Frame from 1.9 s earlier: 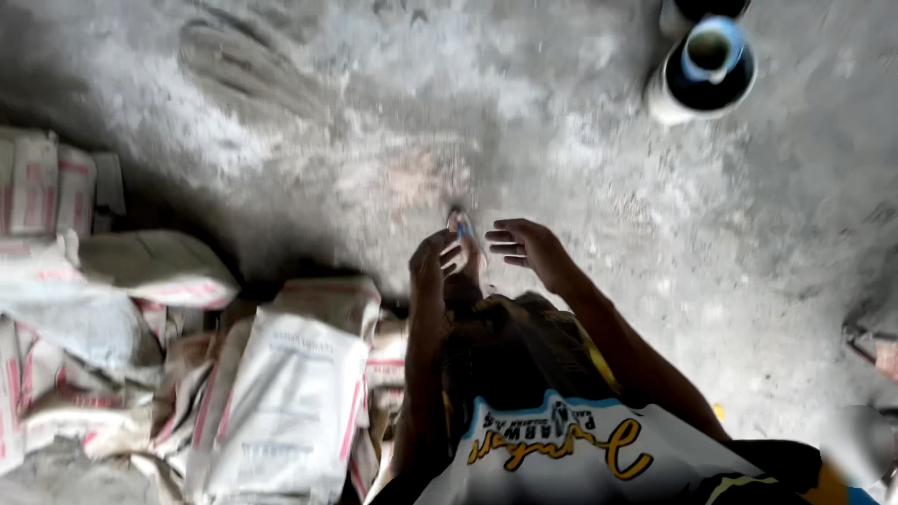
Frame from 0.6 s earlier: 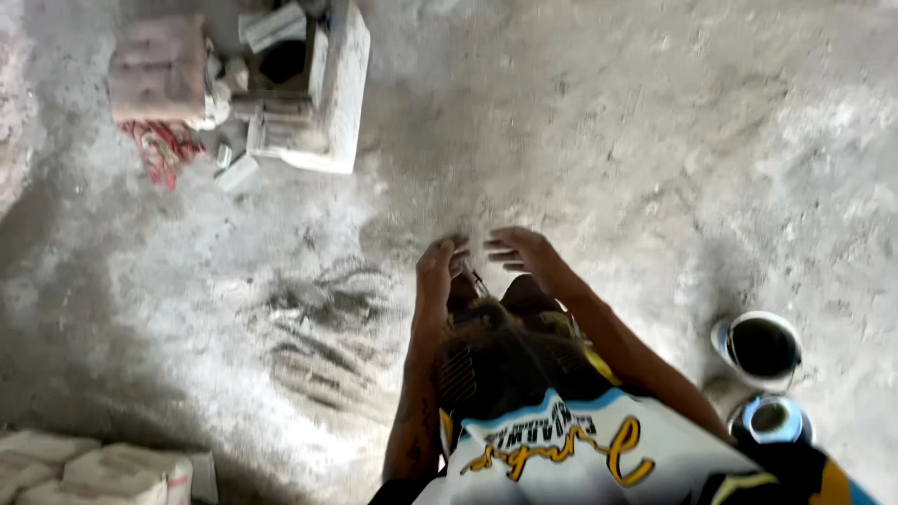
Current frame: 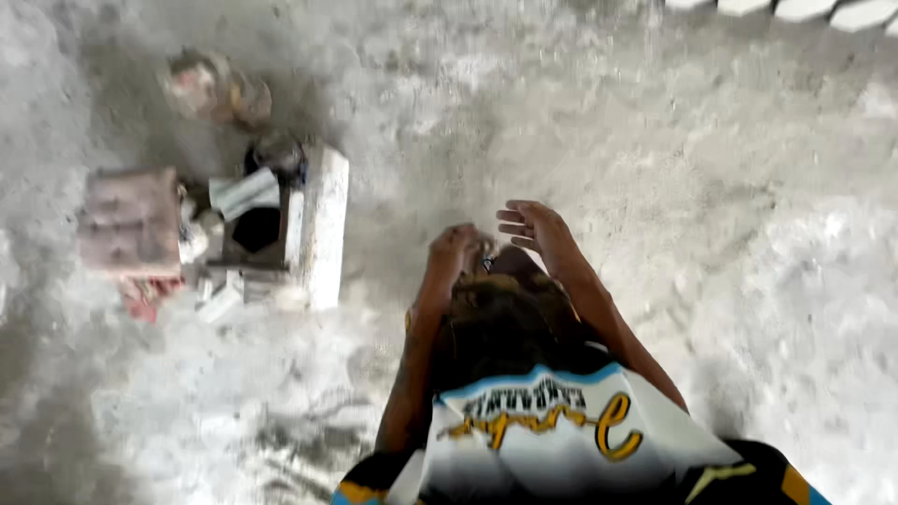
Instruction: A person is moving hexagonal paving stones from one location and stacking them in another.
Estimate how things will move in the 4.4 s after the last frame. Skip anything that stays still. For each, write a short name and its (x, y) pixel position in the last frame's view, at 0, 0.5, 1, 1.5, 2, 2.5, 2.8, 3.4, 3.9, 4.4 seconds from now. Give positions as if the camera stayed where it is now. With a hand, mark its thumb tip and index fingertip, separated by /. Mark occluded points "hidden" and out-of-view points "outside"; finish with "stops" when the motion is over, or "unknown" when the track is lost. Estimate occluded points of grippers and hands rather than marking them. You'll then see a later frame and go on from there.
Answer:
small stack of gray hexagonal paving stones: hidden outside outside outside outside outside outside outside (511, 100) (569, 323)
left hand: (468, 228)/(473, 230) outside outside outside outside outside outside outside (620, 90)/(562, 123) (690, 390)/(660, 423)
right hand: (519, 205)/(506, 205) outside outside outside outside outside outside outside (462, 26)/(470, 82) (550, 378)/(569, 367)

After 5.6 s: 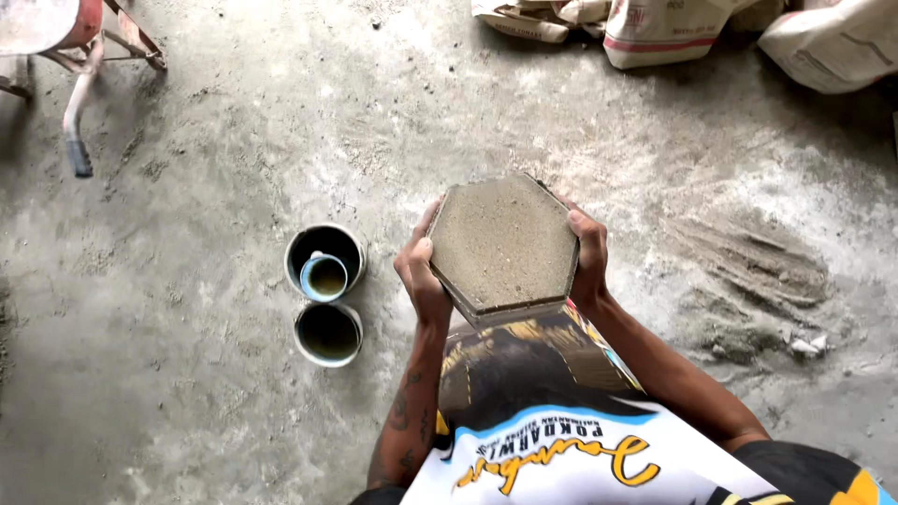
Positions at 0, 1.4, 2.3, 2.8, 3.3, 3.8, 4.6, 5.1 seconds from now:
small stack of gray hexagonal paving stones: (504, 247) outside outside outside outside outside outside outside
left hand: (429, 241)/(434, 195) outside outside outside outside outside outside outside
right hand: (568, 216)/(539, 199) outside outside outside outside outside outside outside

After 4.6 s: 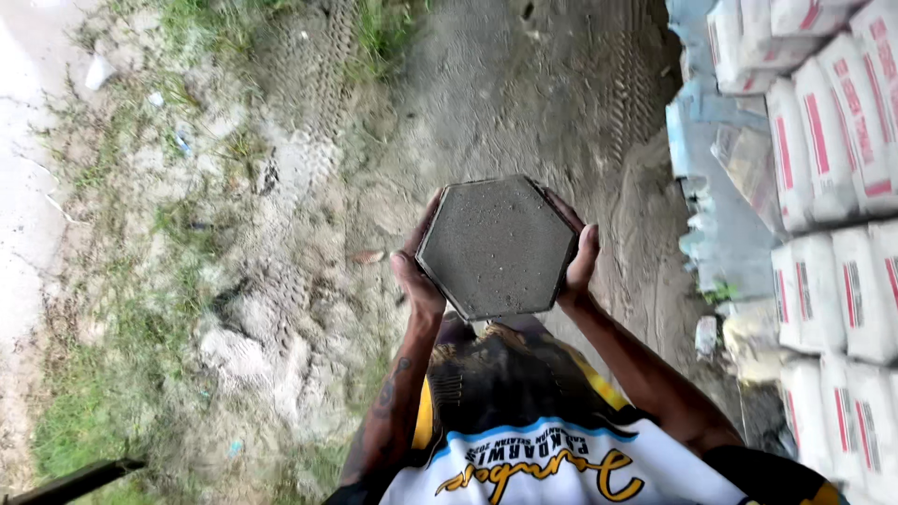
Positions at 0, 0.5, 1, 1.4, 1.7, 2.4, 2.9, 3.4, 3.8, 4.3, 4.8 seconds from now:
small stack of gray hexagonal paving stones: (495, 248) outside outside outside outside outside outside outside outside outside outside
left hand: (396, 250)/(442, 189) outside outside outside outside outside outside outside outside outside outside
right hand: (597, 221)/(544, 183) outside outside outside outside outside outside outside outside outside outside

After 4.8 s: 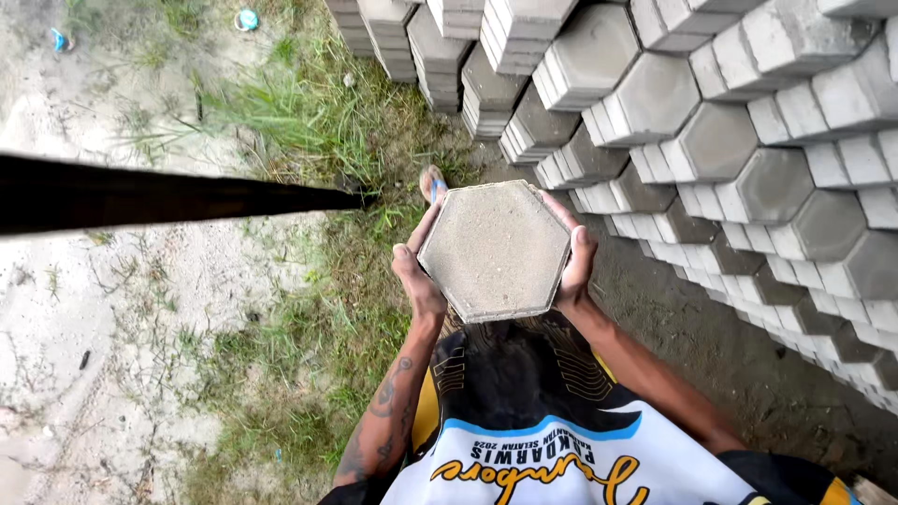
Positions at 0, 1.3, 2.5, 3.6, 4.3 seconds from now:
small stack of gray hexagonal paving stones: (494, 251) outside outside outside hidden
left hand: (396, 241)/(441, 195) outside outside (522, 16)/(537, 25) (594, 316)/(585, 323)
right hand: (582, 227)/(536, 188) outside outside (554, 39)/(541, 55) (554, 366)/(557, 359)

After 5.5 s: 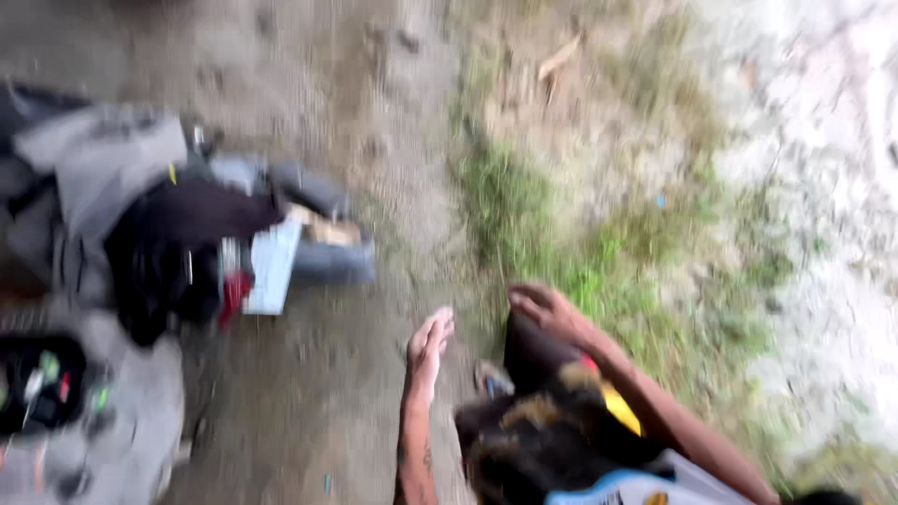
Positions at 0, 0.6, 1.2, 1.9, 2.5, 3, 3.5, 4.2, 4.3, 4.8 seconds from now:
left hand: (440, 318)/(449, 307) (395, 64)/(406, 71) outside outside outside outside outside outside outside outside
right hand: (511, 299)/(502, 286) (420, 15)/(419, 31) outside outside outside outside outside outside outside outside

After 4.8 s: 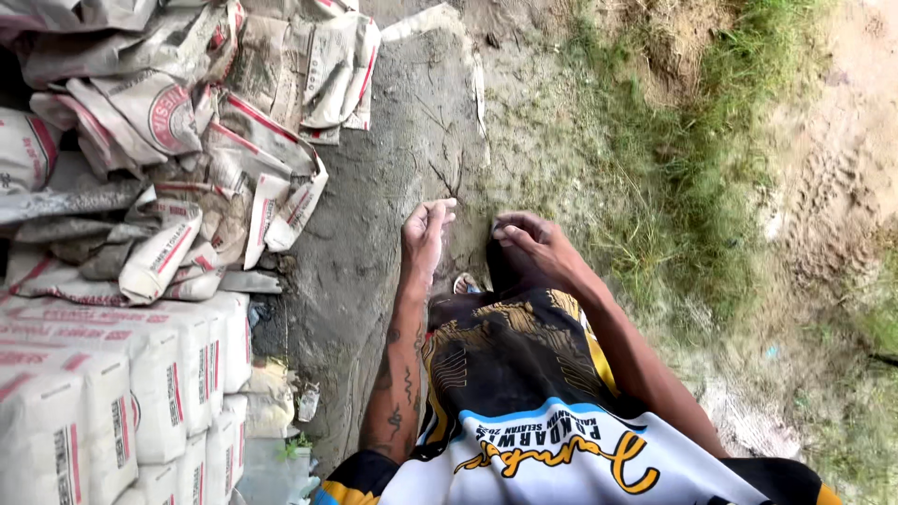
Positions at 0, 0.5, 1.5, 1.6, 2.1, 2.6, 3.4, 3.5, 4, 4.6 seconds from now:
left hand: (441, 203)/(452, 201) outside outside outside outside outside outside outside outside outside
right hand: (504, 231)/(493, 220) outside outside outside outside outside outside outside outside outside

